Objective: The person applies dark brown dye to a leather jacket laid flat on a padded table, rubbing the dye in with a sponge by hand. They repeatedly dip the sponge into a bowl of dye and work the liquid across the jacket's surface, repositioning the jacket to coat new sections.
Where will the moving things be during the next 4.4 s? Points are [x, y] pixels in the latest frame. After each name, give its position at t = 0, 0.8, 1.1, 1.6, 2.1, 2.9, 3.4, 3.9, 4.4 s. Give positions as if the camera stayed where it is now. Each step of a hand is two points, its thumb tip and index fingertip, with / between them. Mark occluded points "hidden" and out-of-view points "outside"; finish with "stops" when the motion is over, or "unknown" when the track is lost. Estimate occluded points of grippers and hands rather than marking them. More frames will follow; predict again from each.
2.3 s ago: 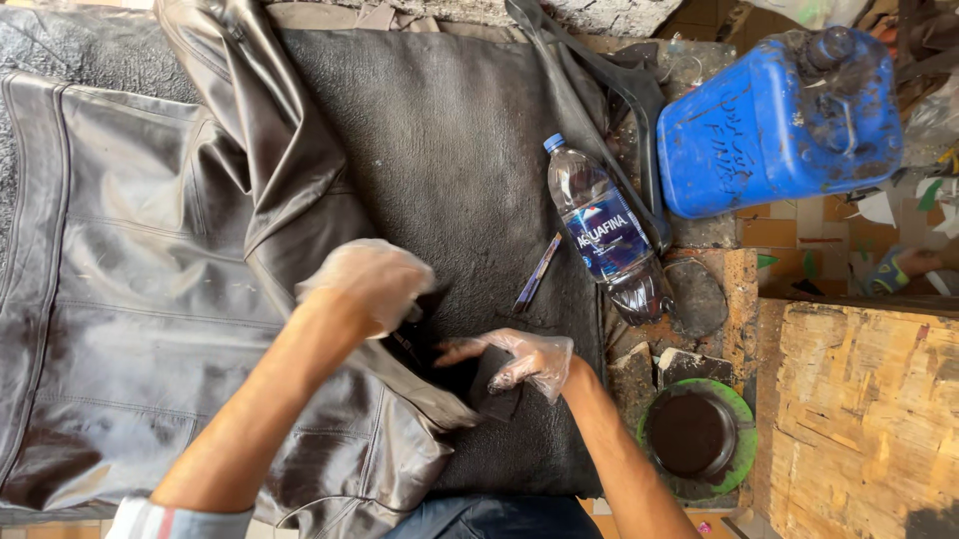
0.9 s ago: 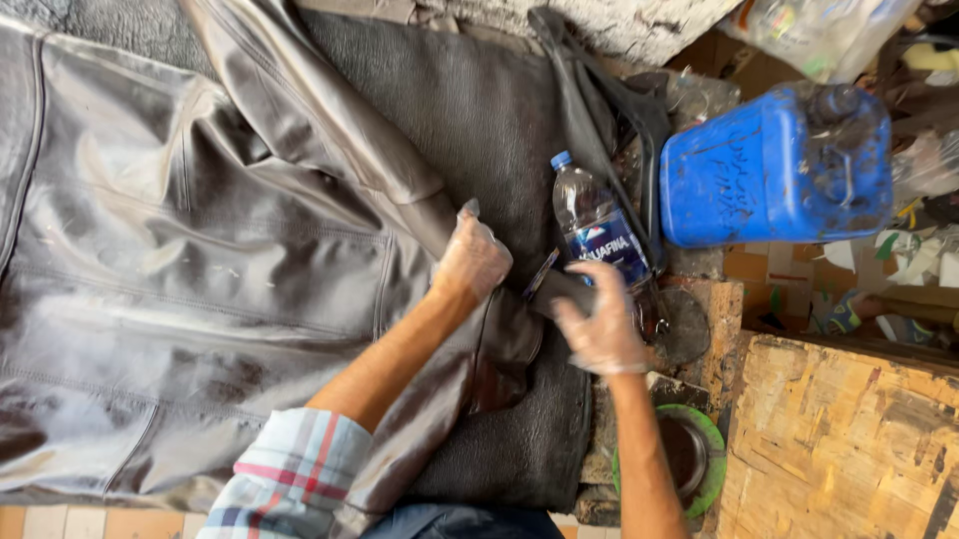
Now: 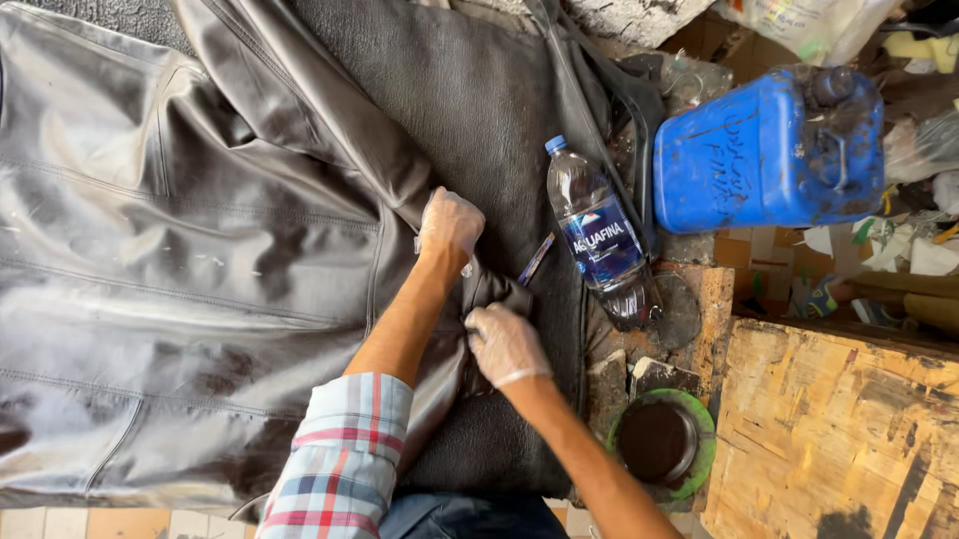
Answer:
dark brown leather jacket: [210, 247] [205, 246] [214, 252] [209, 251] [208, 250] [216, 249] [207, 258] [213, 254] [224, 261]
small dark dye sponge: [482, 320] [513, 338] [548, 310] [505, 298] [532, 302] [539, 307] [515, 281] [504, 270] [489, 301]
left hand: [464, 224]/[463, 228] [455, 233]/[459, 231] [458, 230]/[462, 232] [459, 235]/[464, 237] [456, 242]/[464, 237] [460, 258]/[449, 251] [450, 262]/[452, 257] [447, 256]/[451, 254] [466, 240]/[463, 234]
right hand: [479, 338]/[479, 321] [506, 359]/[508, 351] [548, 332]/[544, 320] [508, 313]/[505, 302] [529, 320]/[522, 321] [534, 320]/[525, 309] [508, 294]/[503, 282] [512, 283]/[505, 275] [492, 313]/[487, 297]

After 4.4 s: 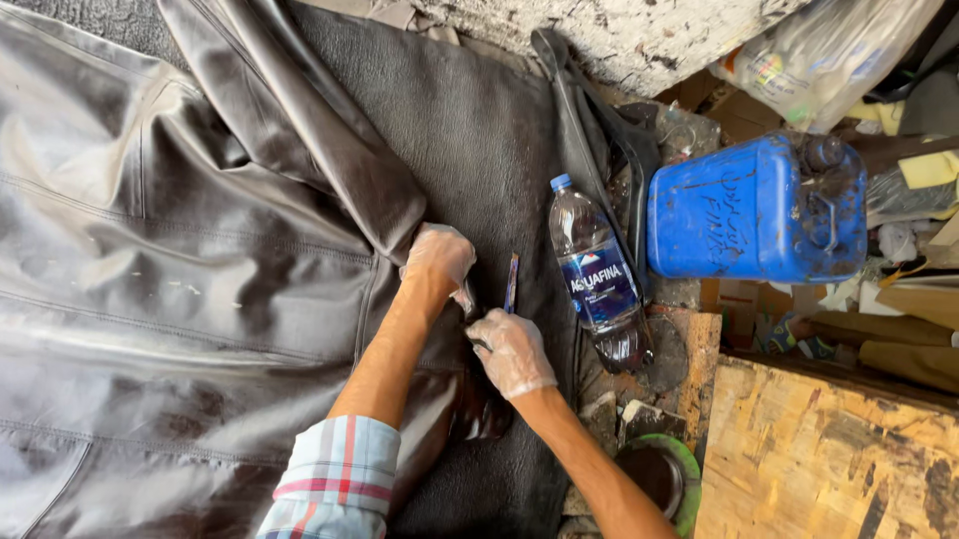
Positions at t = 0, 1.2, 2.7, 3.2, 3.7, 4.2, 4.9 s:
dark brown leather jacket: [195, 281] [193, 280] [218, 283] [189, 302] [181, 341] [185, 331] [208, 360]
small dark dye sponge: [481, 338] [480, 334] [517, 368] [527, 391] [461, 495] [402, 506] [448, 523]
left hand: [456, 271]/[453, 265] [421, 314]/[435, 308] [460, 267]/[460, 260] [466, 313]/[478, 271] outside outside outside
right hand: [484, 352]/[480, 334] [484, 338]/[477, 332] [519, 378]/[510, 373] [518, 399]/[513, 385] [464, 500]/[458, 468] [404, 512]/[403, 473] [449, 518]/[451, 493]

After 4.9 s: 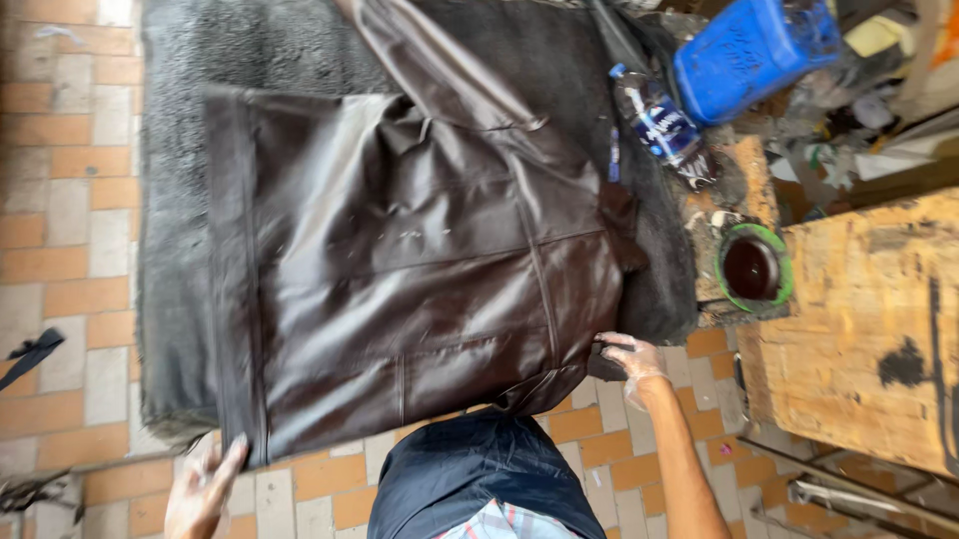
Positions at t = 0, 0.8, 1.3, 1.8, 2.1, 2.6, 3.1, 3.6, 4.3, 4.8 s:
dark brown leather jacket: [420, 255] hidden hidden hidden [388, 259] stops
small dark dye sponge: [607, 361] [754, 311] [748, 265] [751, 272] [606, 259] [535, 252] [560, 241] [597, 205] [527, 212] [530, 188]
right hand: [607, 356]/[601, 340] [746, 317]/[762, 298] [746, 270]/[752, 252] [746, 276]/[758, 259] [597, 269]/[602, 249] [560, 254]/[548, 247] [563, 242]/[560, 241] [576, 214]/[573, 210] [542, 205]/[536, 205] [536, 188]/[532, 190]

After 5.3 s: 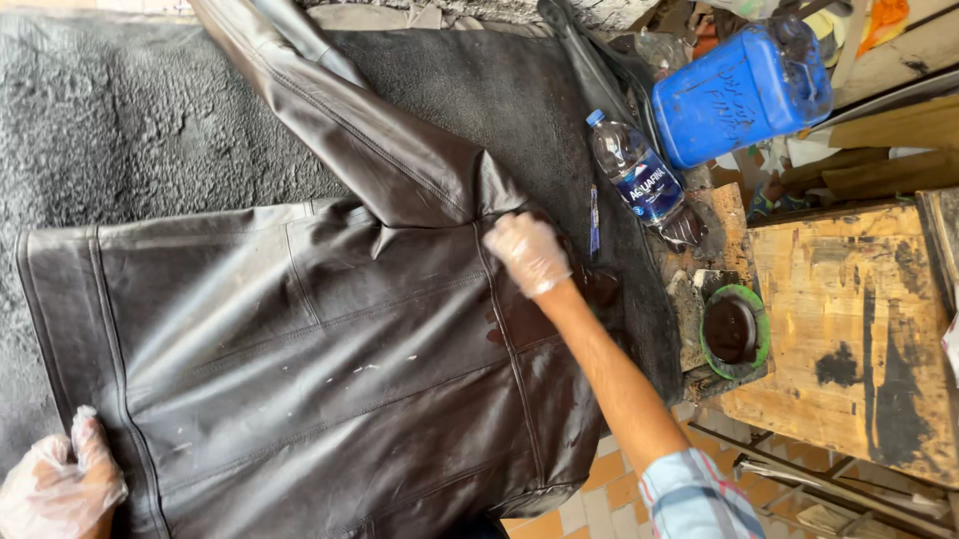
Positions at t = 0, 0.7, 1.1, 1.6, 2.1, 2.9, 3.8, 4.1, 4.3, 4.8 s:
dark brown leather jacket: [337, 356] [341, 357] [352, 351] [358, 340] stops
small dark dye sponge: [499, 232] [521, 201] [508, 212] [459, 221] [415, 139] [371, 186] [344, 208] [300, 224] [399, 161] [440, 174]
left hand: [105, 437]/[110, 474] [94, 430]/[87, 486] [106, 413]/[99, 472] [61, 207]/[65, 244] [83, 233]/[72, 271] [81, 241]/[79, 280] [78, 243]/[79, 277] [78, 239]/[75, 279] stops
right hand: [503, 239]/[493, 236] [525, 211]/[514, 208] [503, 220]/[498, 215] [462, 226]/[451, 222] [425, 155]/[406, 147] [393, 185]/[379, 180] [356, 185]/[345, 190] [331, 208]/[323, 212] [384, 167]/[384, 175] [442, 186]/[433, 185]

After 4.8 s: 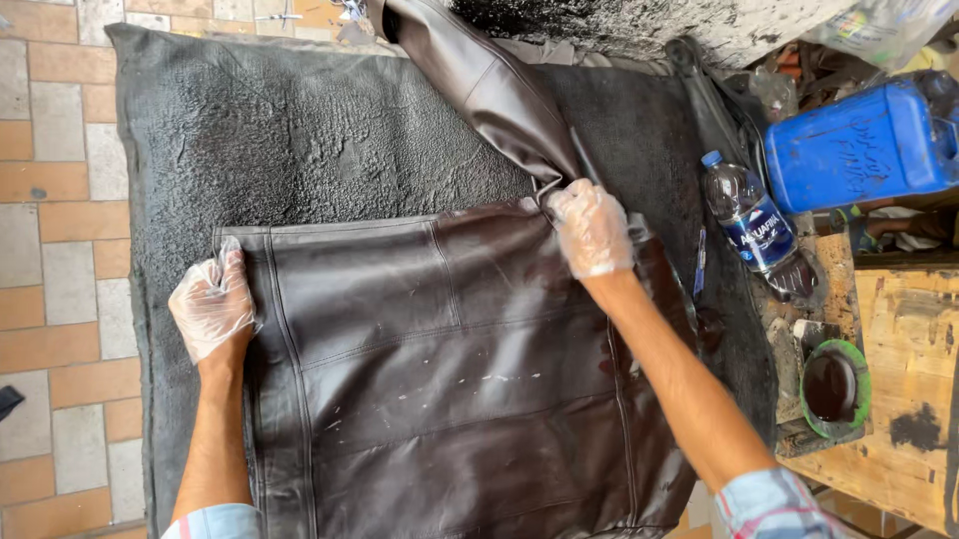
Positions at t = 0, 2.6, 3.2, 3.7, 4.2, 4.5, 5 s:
dark brown leather jacket: [465, 362] [438, 351] [462, 356] [452, 351] [443, 347] [464, 354] [467, 359]
small dark dye sponge: [557, 205] [799, 354] [544, 350] [433, 421] [427, 403] [554, 390] [368, 447]
left hand: [236, 249]/[226, 286] [212, 263]/[200, 286] [232, 263]/[224, 290] unknown
right hand: [559, 217]/[549, 215] [794, 359]/[806, 337] [552, 357]/[537, 347] [440, 434]/[431, 433] [428, 413]/[426, 403] [553, 395]/[543, 385] [378, 449]/[361, 454]

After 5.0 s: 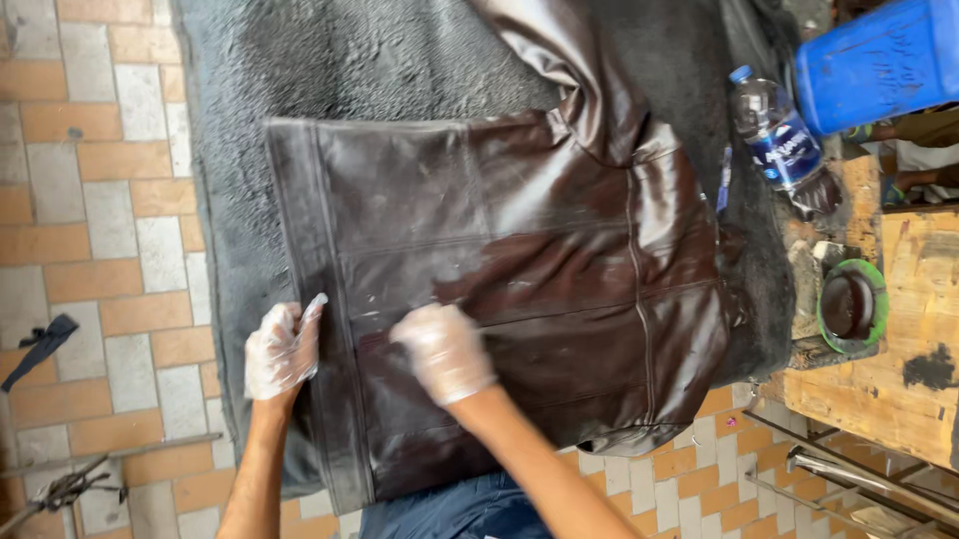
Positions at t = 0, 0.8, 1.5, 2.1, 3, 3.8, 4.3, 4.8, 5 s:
small dark dye sponge: [408, 335] [422, 296] [345, 300] [328, 276] [541, 272] [372, 334] [474, 314] [522, 420] [591, 438]
left hand: [317, 309]/[300, 324] [322, 302]/[317, 316] [315, 303]/[308, 315] [306, 305]/[297, 320] [302, 307]/[294, 326] [304, 302]/[297, 320] [303, 298]/[297, 318] [293, 306]/[282, 329] [302, 388]/[287, 416]
right hand: [416, 338]/[401, 342] [420, 296]/[415, 284] [359, 297]/[347, 284] [332, 274]/[321, 272] [552, 282]/[534, 275] [378, 336]/[363, 334] [481, 319]/[470, 322] [526, 436]/[525, 417] [580, 441]/[586, 420]

